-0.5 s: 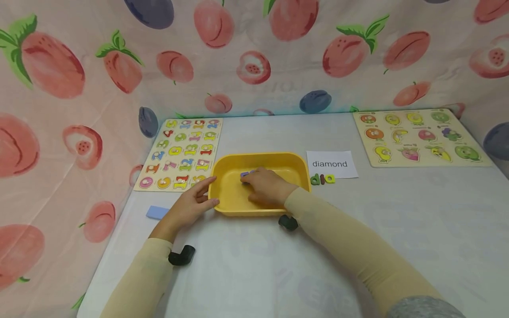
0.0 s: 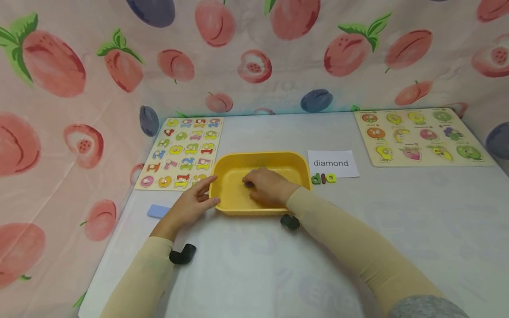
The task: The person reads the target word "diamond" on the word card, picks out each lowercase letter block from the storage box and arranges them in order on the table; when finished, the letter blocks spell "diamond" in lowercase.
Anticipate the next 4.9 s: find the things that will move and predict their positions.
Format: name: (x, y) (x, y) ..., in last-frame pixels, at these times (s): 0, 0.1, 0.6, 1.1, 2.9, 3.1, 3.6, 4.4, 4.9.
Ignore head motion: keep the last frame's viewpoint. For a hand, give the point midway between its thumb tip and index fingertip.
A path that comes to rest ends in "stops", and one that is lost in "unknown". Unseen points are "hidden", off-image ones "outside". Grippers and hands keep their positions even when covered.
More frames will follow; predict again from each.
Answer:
purple letter m block: (249, 184) (250, 185) (251, 186) (252, 185) (249, 194) (249, 193) (249, 190) (270, 186) (294, 183)
right hand: (248, 187) (248, 187) (250, 188) (252, 186) (249, 191) (250, 192) (250, 189) (271, 186) (297, 184)

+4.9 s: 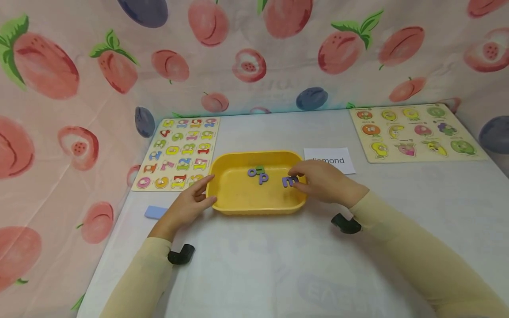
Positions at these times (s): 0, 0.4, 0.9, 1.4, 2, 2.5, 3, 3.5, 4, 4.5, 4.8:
purple letter m block: (290, 181) (310, 183) (336, 182) (344, 178) (344, 175) (341, 174) stops
right hand: (293, 183) (312, 185) (338, 183) (346, 179) (346, 175) (343, 174) (342, 174) (340, 175) (342, 167) (330, 162) (316, 163)

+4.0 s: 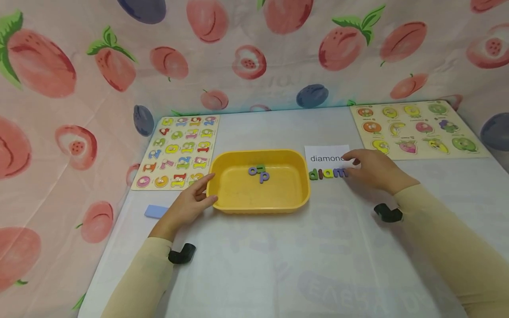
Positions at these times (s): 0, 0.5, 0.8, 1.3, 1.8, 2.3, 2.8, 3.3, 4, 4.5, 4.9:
purple letter o block: (252, 170) (252, 170) (252, 170) (252, 170) (252, 170) (252, 170) (251, 170) (252, 171) (252, 171) (253, 179) (252, 182)
right hand: (343, 166) (331, 160) (317, 162) (288, 171) (259, 180) (250, 182) (251, 181) (252, 180) (254, 179) (254, 183) (253, 185)

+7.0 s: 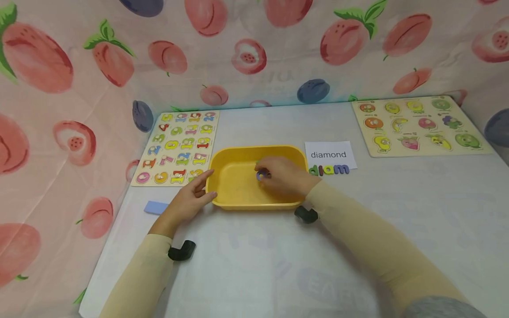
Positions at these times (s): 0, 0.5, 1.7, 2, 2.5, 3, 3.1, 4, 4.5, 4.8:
purple letter o block: (261, 176) (284, 165) (353, 163) (354, 165) (354, 166) stops
right hand: (259, 176) (283, 166) (350, 163) (351, 166) (351, 168) (350, 168) (351, 169) (351, 161) (328, 156) (308, 160)

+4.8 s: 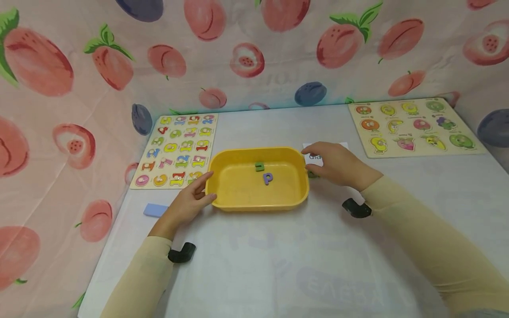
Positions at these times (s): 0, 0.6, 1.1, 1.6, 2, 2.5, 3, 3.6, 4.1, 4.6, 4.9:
green letter n block: (259, 166) (259, 166) (259, 166) (259, 165) (259, 166) (259, 176) (261, 180) (260, 176) (263, 176) (263, 177) (263, 181)
right hand: (306, 161) (269, 173) (257, 177) (258, 178) (259, 178) (258, 180) (259, 180) (258, 177) (260, 176) (260, 180) (260, 182)

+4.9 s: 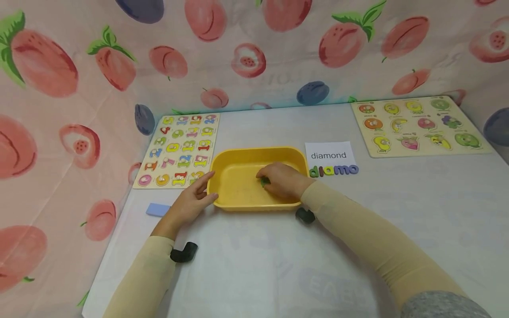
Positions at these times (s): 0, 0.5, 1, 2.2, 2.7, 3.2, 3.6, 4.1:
green letter n block: (265, 181) (264, 182) (264, 184) (261, 177) (285, 164) (322, 156) (347, 159) (364, 165)
right hand: (261, 182) (262, 181) (262, 183) (261, 177) (285, 165) (323, 157) (346, 159) (364, 163)

